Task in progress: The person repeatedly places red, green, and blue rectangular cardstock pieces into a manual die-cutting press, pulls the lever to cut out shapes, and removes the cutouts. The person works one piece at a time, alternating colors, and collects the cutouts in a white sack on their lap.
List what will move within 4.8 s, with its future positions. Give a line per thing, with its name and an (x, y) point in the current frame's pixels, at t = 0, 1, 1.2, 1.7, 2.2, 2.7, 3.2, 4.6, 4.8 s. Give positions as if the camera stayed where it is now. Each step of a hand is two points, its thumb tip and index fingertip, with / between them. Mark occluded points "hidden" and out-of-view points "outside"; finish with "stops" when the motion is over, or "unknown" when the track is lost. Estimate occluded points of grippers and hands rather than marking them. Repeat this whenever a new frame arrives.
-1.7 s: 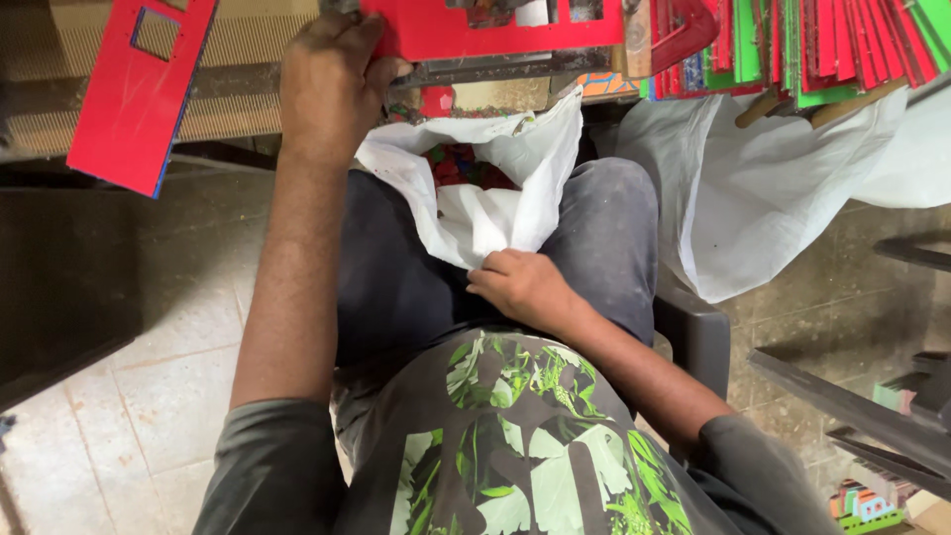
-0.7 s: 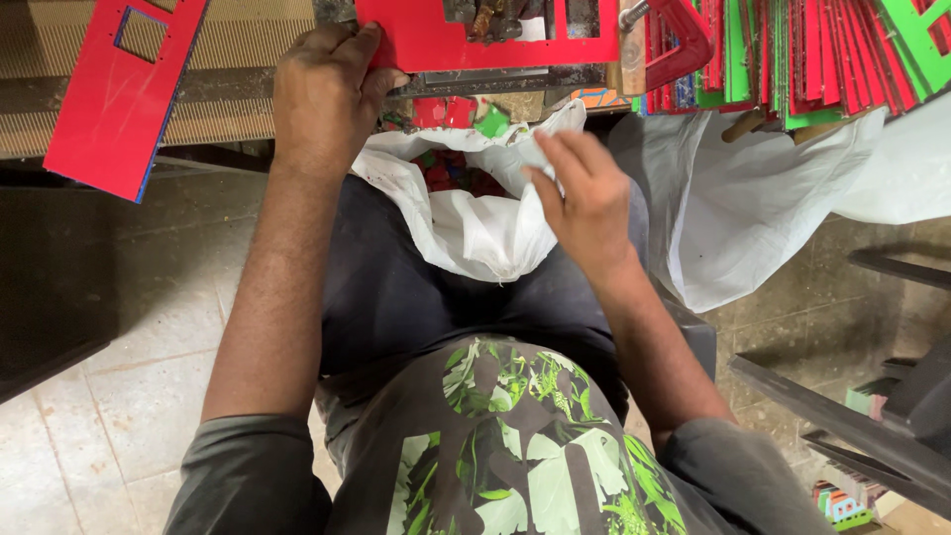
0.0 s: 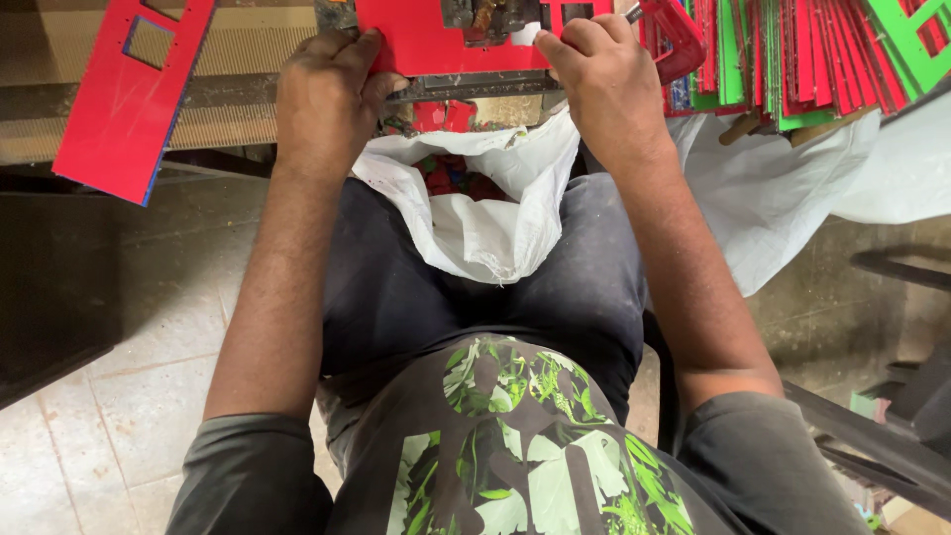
red cardstock panel with window cutouts: (478, 49) (499, 147) (511, 160) (919, 103) hidden hidden hidden hidden hidden
scratched red cardstock panel with window cutouts: (134, 89) (134, 89) (134, 89) (150, 71) (123, 94) (490, 182) (495, 110) (506, 113) (502, 101)
left hand: (402, 83)/(372, 31) (406, 200)/(383, 152) (412, 210)/(387, 164) (164, 175)/(91, 137) (132, 211)/(52, 167) (397, 234)/(383, 177) (403, 163)/(383, 104) (399, 157)/(381, 126) (399, 150)/(382, 121)
right hand: (564, 64)/(549, 40) (569, 190)/(561, 165) (576, 202)/(569, 179) (876, 160)/(905, 139) unknown

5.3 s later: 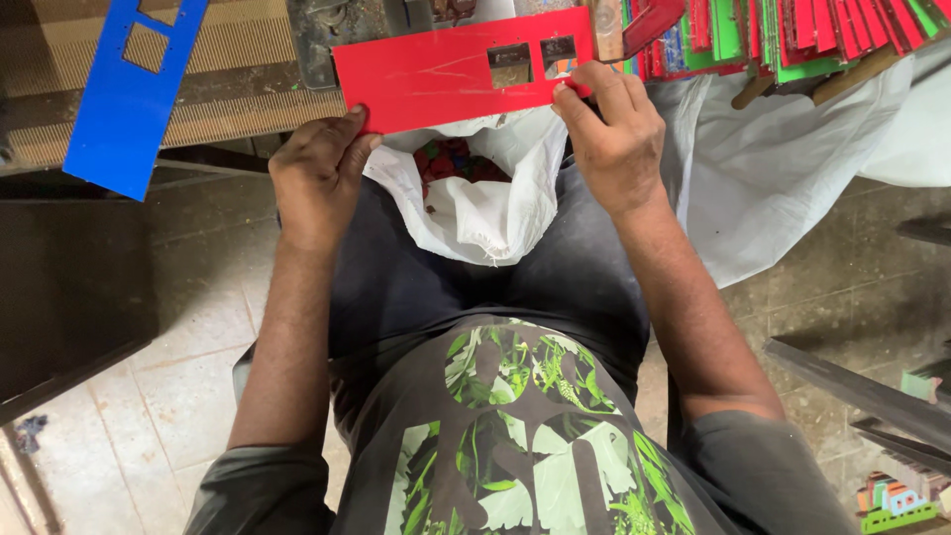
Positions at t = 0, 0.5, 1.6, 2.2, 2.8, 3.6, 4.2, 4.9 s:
scratched red cardstock panel with window cutouts: (464, 71) (463, 72) (462, 39) (467, 37) (462, 35) (453, 32) (458, 33) outside
left hand: (378, 137)/(359, 110) (378, 132)/(359, 105) (370, 75)/(359, 40) (373, 72)/(355, 40) (372, 68)/(351, 39) (369, 68)/(347, 37) (370, 71)/(351, 42) (162, 203)/(93, 164)
right hand: (559, 103)/(560, 89) (561, 98)/(559, 82) (569, 49)/(566, 30) (493, 259)/(491, 246) (531, 168)/(536, 147) (551, 49)/(544, 27) (552, 48)/(535, 30) outside

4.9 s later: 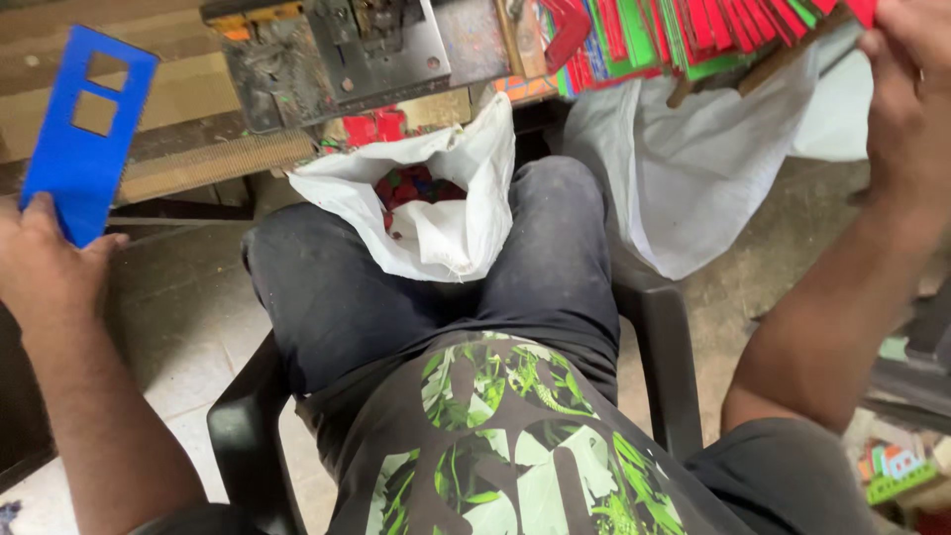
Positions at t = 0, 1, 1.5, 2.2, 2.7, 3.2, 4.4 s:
blue cardstock panel with window cutouts: (89, 137) (368, 184) (396, 107) (400, 92) (397, 67) stops
left hand: (124, 257)/(50, 226) (294, 271)/(252, 209) (333, 178)/(286, 133) (335, 160)/(308, 110) (324, 122)/(300, 80) (316, 112)/(290, 66) (314, 105)/(283, 60)
right hand: (868, 70)/(877, 54) (474, 193)/(464, 152) (498, 132)/(490, 98) (505, 116)/(503, 87) (503, 79)/(497, 56) (491, 78)/(488, 51) (477, 111)/(466, 66)

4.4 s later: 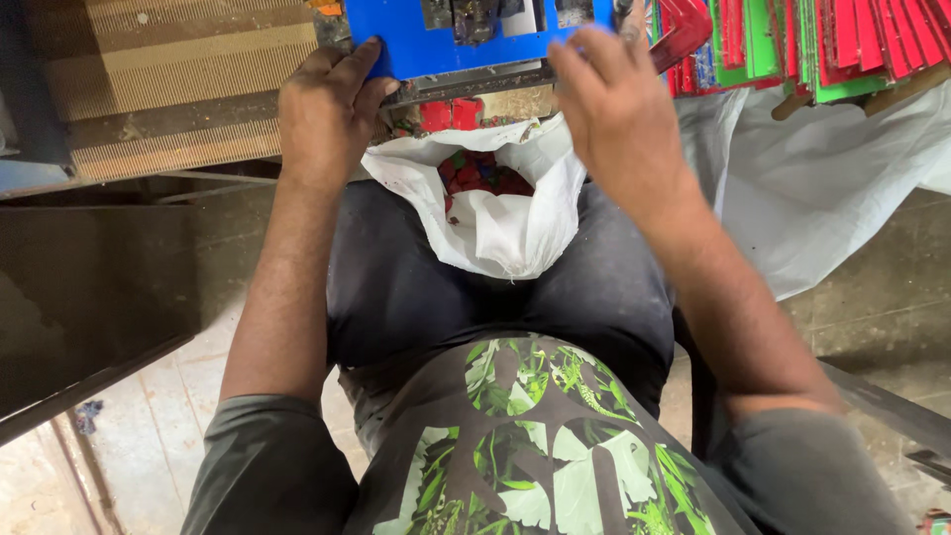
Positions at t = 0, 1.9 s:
blue cardstock panel with window cutouts: (478, 45) (492, 206)
left hand: (395, 83)/(371, 36) (393, 239)/(393, 217)
right hand: (560, 105)/(558, 58) (652, 169)/(712, 43)

